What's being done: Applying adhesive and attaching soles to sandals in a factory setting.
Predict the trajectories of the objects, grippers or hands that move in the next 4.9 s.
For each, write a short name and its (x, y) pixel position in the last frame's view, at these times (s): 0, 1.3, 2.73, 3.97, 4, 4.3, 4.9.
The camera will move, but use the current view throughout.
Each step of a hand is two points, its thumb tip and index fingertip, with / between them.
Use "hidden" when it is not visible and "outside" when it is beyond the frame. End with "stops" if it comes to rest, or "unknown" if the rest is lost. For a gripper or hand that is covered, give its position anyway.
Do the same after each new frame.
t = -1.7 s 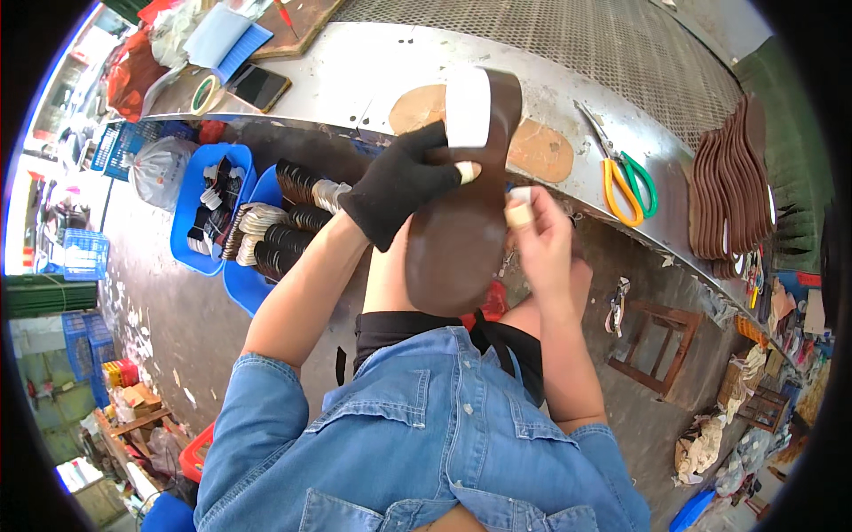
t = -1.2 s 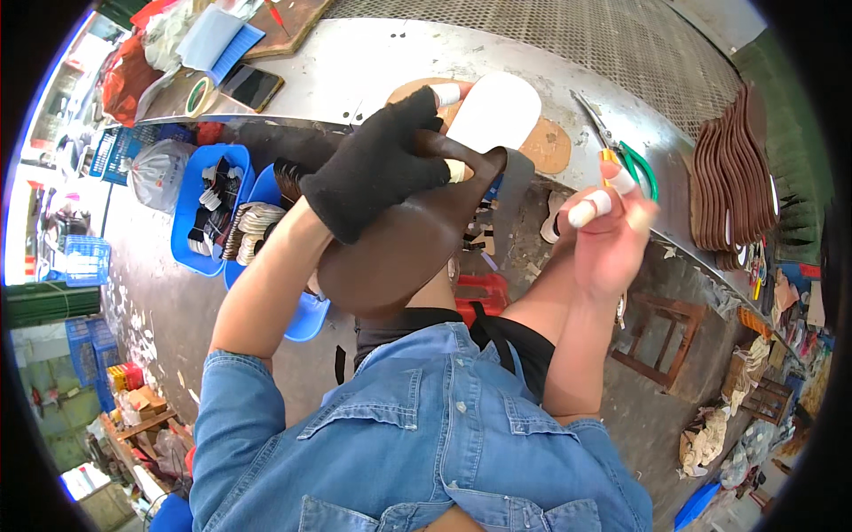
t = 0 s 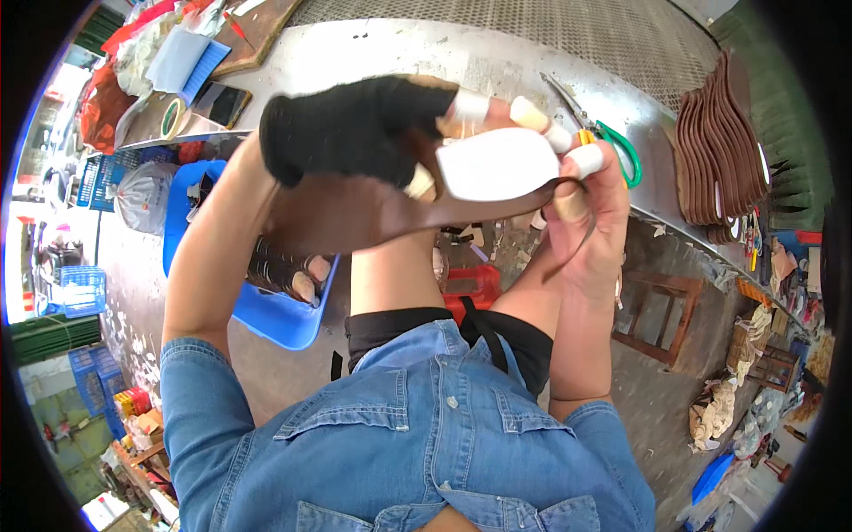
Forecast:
brown sandal insole with white heel patch: (406, 193) (467, 118) (475, 133) (427, 114) (427, 112) (415, 101) (437, 107)
left hand: (398, 172)/(474, 128) (454, 104)/(472, 127) (468, 139)/(480, 138) (441, 120)/(425, 102) (441, 119)/(425, 101) (414, 111)/(419, 97) (442, 119)/(426, 102)
right hand: (553, 183)/(569, 164) (485, 201)/(512, 165) (465, 197)/(496, 148) (466, 176)/(487, 172) (466, 178)/(488, 173) (468, 221)/(504, 208) (486, 205)/(498, 197)

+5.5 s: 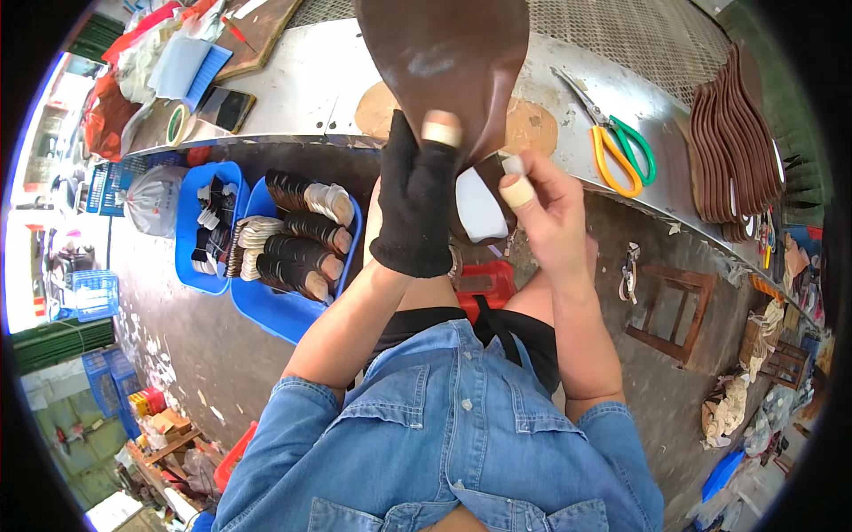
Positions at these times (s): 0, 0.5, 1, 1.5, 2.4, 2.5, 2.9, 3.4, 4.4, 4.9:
brown sandal insole with white heel patch: (463, 113) (437, 109) (398, 136) (387, 137) (393, 129) (399, 128) (443, 148) (486, 170) (493, 145) (548, 181)
left hand: (456, 119)/(452, 107) (474, 152)/(481, 129) (466, 173)/(462, 130) (442, 166)/(443, 125) (445, 163)/(450, 123) (448, 167)/(450, 126) (416, 137)/(436, 132) (469, 192)/(480, 174) (474, 197)/(481, 168) (524, 172)/(517, 171)
right hand: (498, 181)/(500, 187) (529, 178)/(531, 184) (538, 168)/(522, 167) (514, 188)/(506, 169) (551, 182)/(530, 168) (535, 175)/(520, 166) (495, 231)/(512, 203) (517, 178)/(516, 191) (519, 236)/(512, 213) (579, 157)/(545, 126)

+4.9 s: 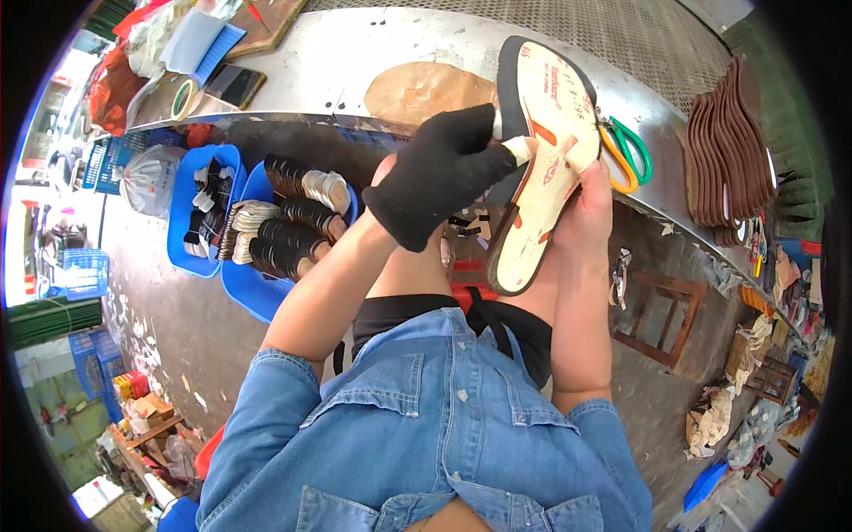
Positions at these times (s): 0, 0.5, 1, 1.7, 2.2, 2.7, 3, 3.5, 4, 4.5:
brown sandal insole with white heel patch: (549, 166) (550, 163) (563, 166) (541, 133) (514, 94) (499, 123) (497, 135) (513, 145) (494, 136) (495, 143)
left hand: (527, 155)/(519, 156) (538, 176)/(526, 167) (550, 190)/(547, 188) (526, 175)/(535, 155) (493, 144)/(495, 100) (490, 162)/(492, 130) (492, 167)/(495, 133) (495, 181)/(491, 182) (450, 100)/(471, 93) (454, 92)/(482, 108)
right hand: (579, 144)/(548, 116) (572, 140)/(553, 116) (618, 141)/(550, 125) (573, 121)/(563, 103) (511, 125)/(519, 127) (506, 122)/(535, 108) (493, 134)/(508, 107) (522, 119)/(536, 97) (498, 141)/(507, 116) (536, 122)/(512, 116)

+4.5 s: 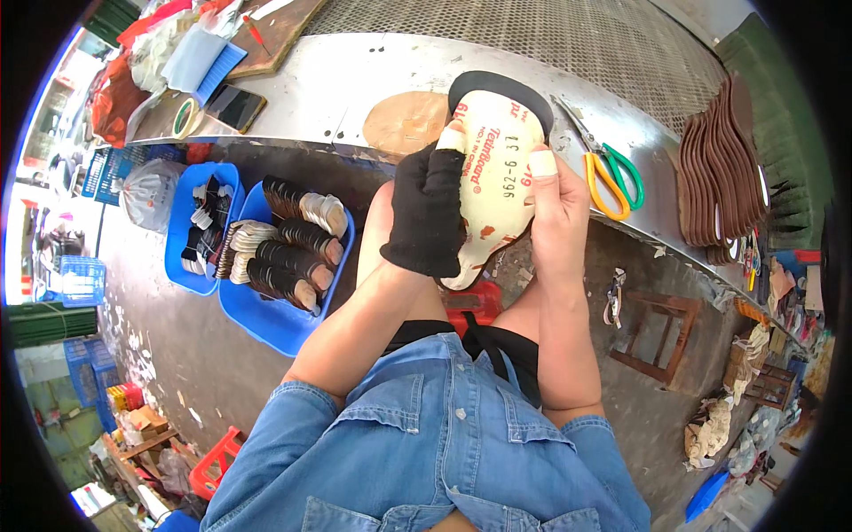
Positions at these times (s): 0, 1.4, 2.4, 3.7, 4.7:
brown sandal insole with white heel patch: (493, 180) (499, 175) (773, 143) (767, 151) (267, 182)
scissors with yellow and green handles: (599, 160) (599, 160) (619, 153) (623, 86) (518, 72)
left hand: (454, 130)/(481, 145) (486, 200)/(488, 192) (630, 229)/(657, 202) (763, 178)/(753, 173) (323, 193)/(332, 136)
right hand: (533, 159)/(510, 152) (565, 160)/(527, 165) (776, 194)/(785, 179) (779, 200)/(782, 189) (540, 86)/(542, 71)

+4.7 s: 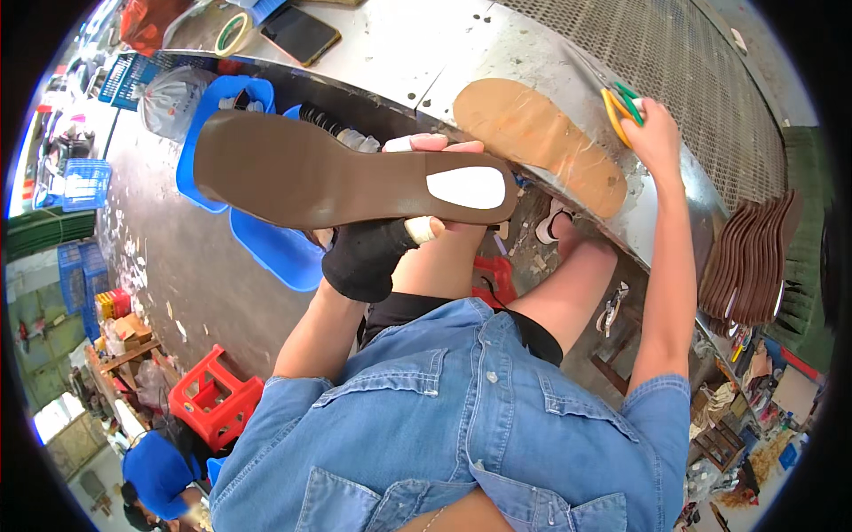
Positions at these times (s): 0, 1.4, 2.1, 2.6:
brown sandal insole with white heel patch: (359, 180) (400, 227) (419, 208) (446, 196)
scissors with yellow and green handles: (612, 96) (547, 305) (575, 312) (570, 312)
left hand: (444, 229)/(438, 133) (442, 287)/(456, 220) (437, 275)/(466, 197) (453, 255)/(483, 203)
right hand: (629, 120)/(635, 105) (538, 334)/(564, 302) (559, 340)/(598, 311) (563, 339)/(598, 317)

